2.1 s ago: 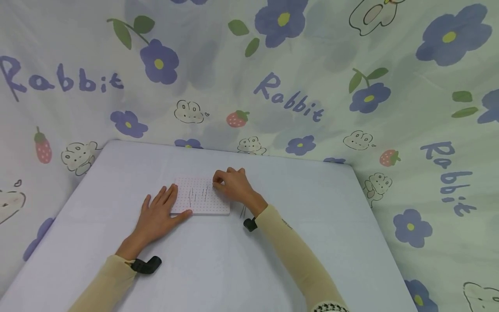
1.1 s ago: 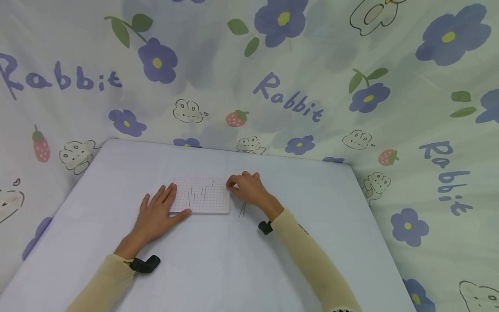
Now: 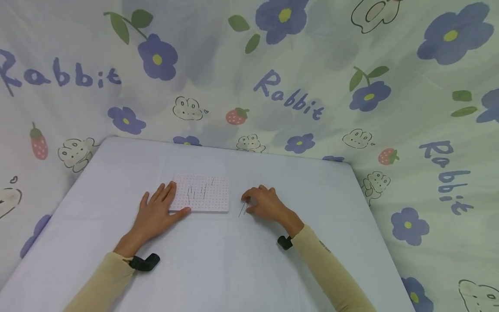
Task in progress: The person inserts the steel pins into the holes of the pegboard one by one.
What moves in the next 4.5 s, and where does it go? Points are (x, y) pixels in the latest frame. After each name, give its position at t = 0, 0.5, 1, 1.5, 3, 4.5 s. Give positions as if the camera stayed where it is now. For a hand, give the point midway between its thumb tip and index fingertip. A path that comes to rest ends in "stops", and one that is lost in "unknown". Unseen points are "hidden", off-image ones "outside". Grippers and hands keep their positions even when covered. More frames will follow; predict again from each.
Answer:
thin steel pin: (245, 210) (247, 208) (247, 210) (248, 212) (215, 186) (211, 191)
right hand: (236, 207) (239, 210) (240, 212) (241, 213) (207, 186) (202, 191)

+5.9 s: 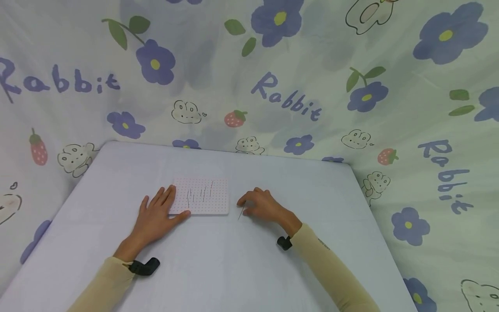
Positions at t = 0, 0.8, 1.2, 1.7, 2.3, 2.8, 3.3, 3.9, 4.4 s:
thin steel pin: (241, 213) (242, 214) (241, 214) (241, 215) (240, 205) (233, 190) (224, 188) stops
right hand: (232, 211) (235, 214) (236, 215) (236, 216) (234, 206) (224, 191) (215, 183) stops

